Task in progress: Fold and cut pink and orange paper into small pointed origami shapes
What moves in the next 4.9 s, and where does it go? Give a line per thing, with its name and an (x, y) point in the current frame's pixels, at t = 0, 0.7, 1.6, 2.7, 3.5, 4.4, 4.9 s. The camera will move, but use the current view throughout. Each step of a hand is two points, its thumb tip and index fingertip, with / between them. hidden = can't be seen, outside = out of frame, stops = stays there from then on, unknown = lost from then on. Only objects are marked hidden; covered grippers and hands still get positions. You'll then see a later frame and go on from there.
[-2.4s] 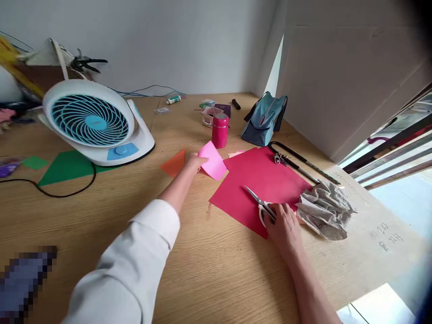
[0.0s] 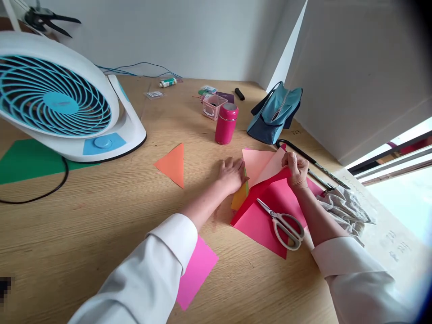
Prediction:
pink paper sheet: (194, 268) (194, 268) (191, 268) (206, 211) stops
large red paper sheet: (265, 212) (268, 211) (261, 212) (266, 212) (277, 208) (280, 237) (266, 231)
yellow paper strip: (240, 197) (242, 200) (209, 173) stops
pale peach paper sheet: (270, 167) (278, 169) (242, 155) stops
left hand: (247, 176)/(246, 163) (238, 195)/(241, 189) (187, 252)/(191, 226) (248, 205)/(235, 190) (254, 198)/(249, 180) (253, 250)/(249, 212) (251, 242)/(254, 215)
right hand: (291, 153)/(285, 169) (310, 149)/(296, 167) (254, 178)/(250, 172) (281, 230)/(282, 217) (292, 233)/(296, 229) (258, 277)/(261, 242) (265, 271)/(256, 245)

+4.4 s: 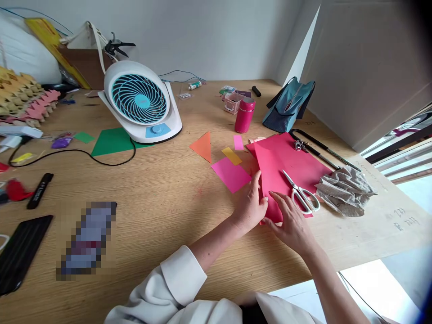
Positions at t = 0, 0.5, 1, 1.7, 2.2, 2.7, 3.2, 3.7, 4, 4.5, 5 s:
pink paper sheet: (231, 174) (231, 174) (231, 174) (231, 174) (224, 172) (226, 177) (230, 180) (222, 185) (224, 219) (215, 235) (209, 236)
orange paper triangle: (203, 147) (203, 147) (205, 145) (204, 149) (193, 160) (199, 175) (196, 190) (196, 193) (201, 200) (189, 197) (189, 197)
large red paper sheet: (281, 178) (272, 182) (270, 177) (267, 179) (263, 184) stops
left hand: (263, 199)/(261, 171) (262, 195)/(265, 178) (209, 150)/(199, 143) (209, 154)/(201, 146) (199, 160)/(195, 148) (196, 178)/(194, 177) (198, 206)/(200, 193) (196, 208)/(196, 190) (190, 216)/(198, 202) (213, 218)/(204, 223) (210, 217)/(200, 227)
right hand: (266, 214)/(270, 193) (272, 218)/(266, 199) (275, 209)/(269, 191) (263, 214)/(257, 194) (224, 191)/(223, 177) (223, 176)/(218, 167) (223, 170)/(223, 166) (223, 176)/(222, 173) (229, 201)/(226, 194) (219, 212)/(214, 196) (216, 205)/(215, 196)

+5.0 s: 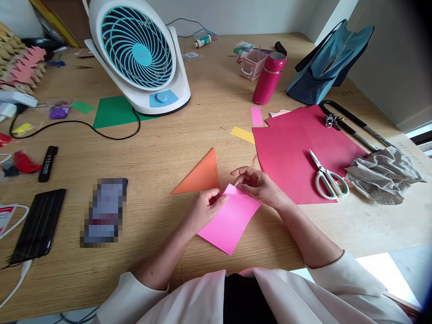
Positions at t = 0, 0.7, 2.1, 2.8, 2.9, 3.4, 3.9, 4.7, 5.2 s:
pink paper sheet: (229, 219) (226, 206) (216, 193) (213, 216) (215, 217) (216, 216) (216, 212) (218, 205) (217, 204)
left hand: (227, 198)/(217, 207) (211, 182)/(206, 195) (205, 188)/(207, 184) (211, 198)/(220, 201) (212, 199)/(222, 204) (224, 205)/(223, 208) (218, 200)/(214, 205) (215, 198)/(213, 199) (215, 197)/(212, 198)
right hand: (236, 185)/(232, 176) (232, 189)/(232, 175) (240, 198)/(241, 198) (241, 213)/(232, 214) (238, 213)/(234, 214) (233, 207)/(238, 205) (235, 201)/(241, 199) (235, 194)/(239, 192) (239, 188)/(239, 188)

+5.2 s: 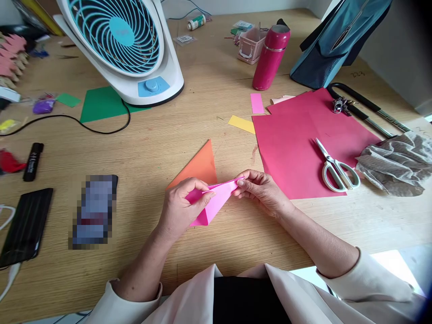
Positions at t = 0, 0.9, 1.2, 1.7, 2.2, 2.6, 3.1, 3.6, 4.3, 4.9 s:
pink paper sheet: (213, 201) (210, 200) (208, 199) (210, 207) (214, 222) (217, 220) (212, 213) (207, 215) (206, 217) (210, 217)
left hand: (211, 193)/(208, 194) (207, 191)/(204, 193) (204, 190)/(202, 191) (210, 196)/(207, 192) (215, 208)/(215, 206) (216, 207)/(217, 200) (227, 229)/(227, 212) (234, 244)/(232, 213) (242, 251)/(230, 212) (241, 260)/(221, 219)
right hand: (237, 182)/(238, 183) (238, 181)/(239, 183) (235, 184)/(240, 186) (242, 197)/(236, 198) (246, 207)/(233, 211) (246, 208)/(232, 210) (246, 220)/(233, 217) (244, 228)/(233, 214) (243, 233)/(232, 215) (242, 238)/(235, 217)

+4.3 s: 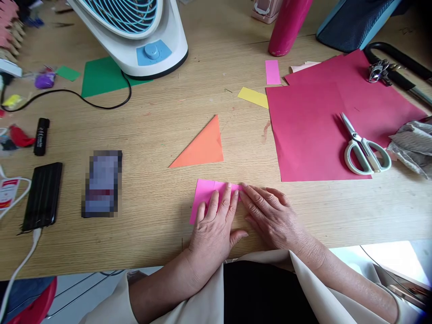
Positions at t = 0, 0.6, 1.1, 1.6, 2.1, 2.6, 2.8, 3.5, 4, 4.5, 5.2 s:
pink paper sheet: (211, 195) (215, 196) (216, 200) (212, 220) (215, 235) (223, 235) (220, 218) (238, 159) (231, 168) (227, 162) (231, 150)
left hand: (247, 230)/(236, 192) (245, 238)/(226, 198) (224, 258)/(208, 217) (210, 257)/(211, 239) (208, 260)/(211, 260) (215, 251)/(223, 253) (209, 229)/(220, 231) (209, 169)/(206, 153) (218, 167)/(215, 178) (203, 158)/(209, 173) (219, 125)/(211, 146)
right hand: (249, 213)/(238, 194) (247, 217)/(240, 196) (252, 214)/(255, 185) (233, 264)/(228, 229) (240, 268)/(232, 256) (248, 283)/(242, 257) (275, 231)/(270, 233) (241, 187)/(238, 179) (224, 187)/(236, 189) (222, 188)/(227, 194) (350, 143)/(354, 147)

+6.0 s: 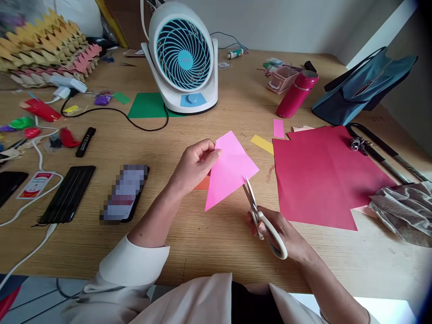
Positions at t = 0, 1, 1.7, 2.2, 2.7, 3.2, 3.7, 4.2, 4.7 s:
pink paper sheet: (229, 168) (232, 175) (236, 173) (237, 172) (235, 173) (235, 173) (235, 173) (239, 179) (239, 179)
left hand: (222, 153)/(212, 162) (229, 161)/(220, 168) (233, 160)/(227, 168) (239, 179)/(241, 165) (237, 180)/(240, 168) (236, 179)/(238, 168) (236, 179)/(238, 168) (240, 185)/(242, 174) (243, 186)/(244, 174)
right hand: (255, 223)/(251, 227) (251, 227)/(251, 234) (251, 225)/(250, 231) (253, 221)/(249, 227) (252, 222)/(249, 228) (252, 221)/(253, 229) (252, 221)/(260, 231) (252, 221)/(255, 229) (250, 221)/(255, 229)

